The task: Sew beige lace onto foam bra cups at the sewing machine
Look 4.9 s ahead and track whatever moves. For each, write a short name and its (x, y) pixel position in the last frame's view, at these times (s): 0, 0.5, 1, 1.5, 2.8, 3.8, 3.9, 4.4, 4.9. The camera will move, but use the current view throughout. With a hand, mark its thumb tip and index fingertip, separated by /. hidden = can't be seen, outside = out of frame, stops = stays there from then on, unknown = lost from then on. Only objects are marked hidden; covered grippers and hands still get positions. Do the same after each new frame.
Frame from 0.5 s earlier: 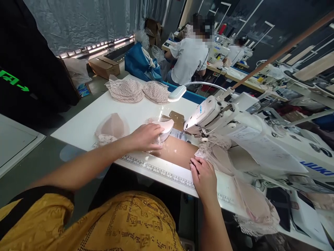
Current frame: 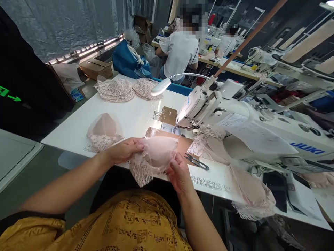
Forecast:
beige foam bra cup with lace overlay: (156, 155) (290, 206) (157, 168) (161, 181) (158, 176) (162, 155) (165, 159) (151, 166) (154, 163)
beige foam bra cup with lace trim: (105, 132) (105, 123) stops
left hand: (148, 146)/(151, 152) (113, 133)/(114, 126) (135, 159)/(142, 154) (148, 183)/(161, 150) (158, 157)/(154, 165) (155, 183)/(152, 179) (143, 188)/(133, 194) (150, 166)/(152, 162) (155, 156)/(155, 157)
right hand: (170, 159)/(165, 148) (201, 191)/(189, 182) (173, 173)/(179, 178) (161, 170)/(161, 173) (175, 162)/(163, 165) (178, 150)/(176, 153) (178, 150)/(178, 153) (155, 162)/(155, 164) (159, 155)/(160, 159)

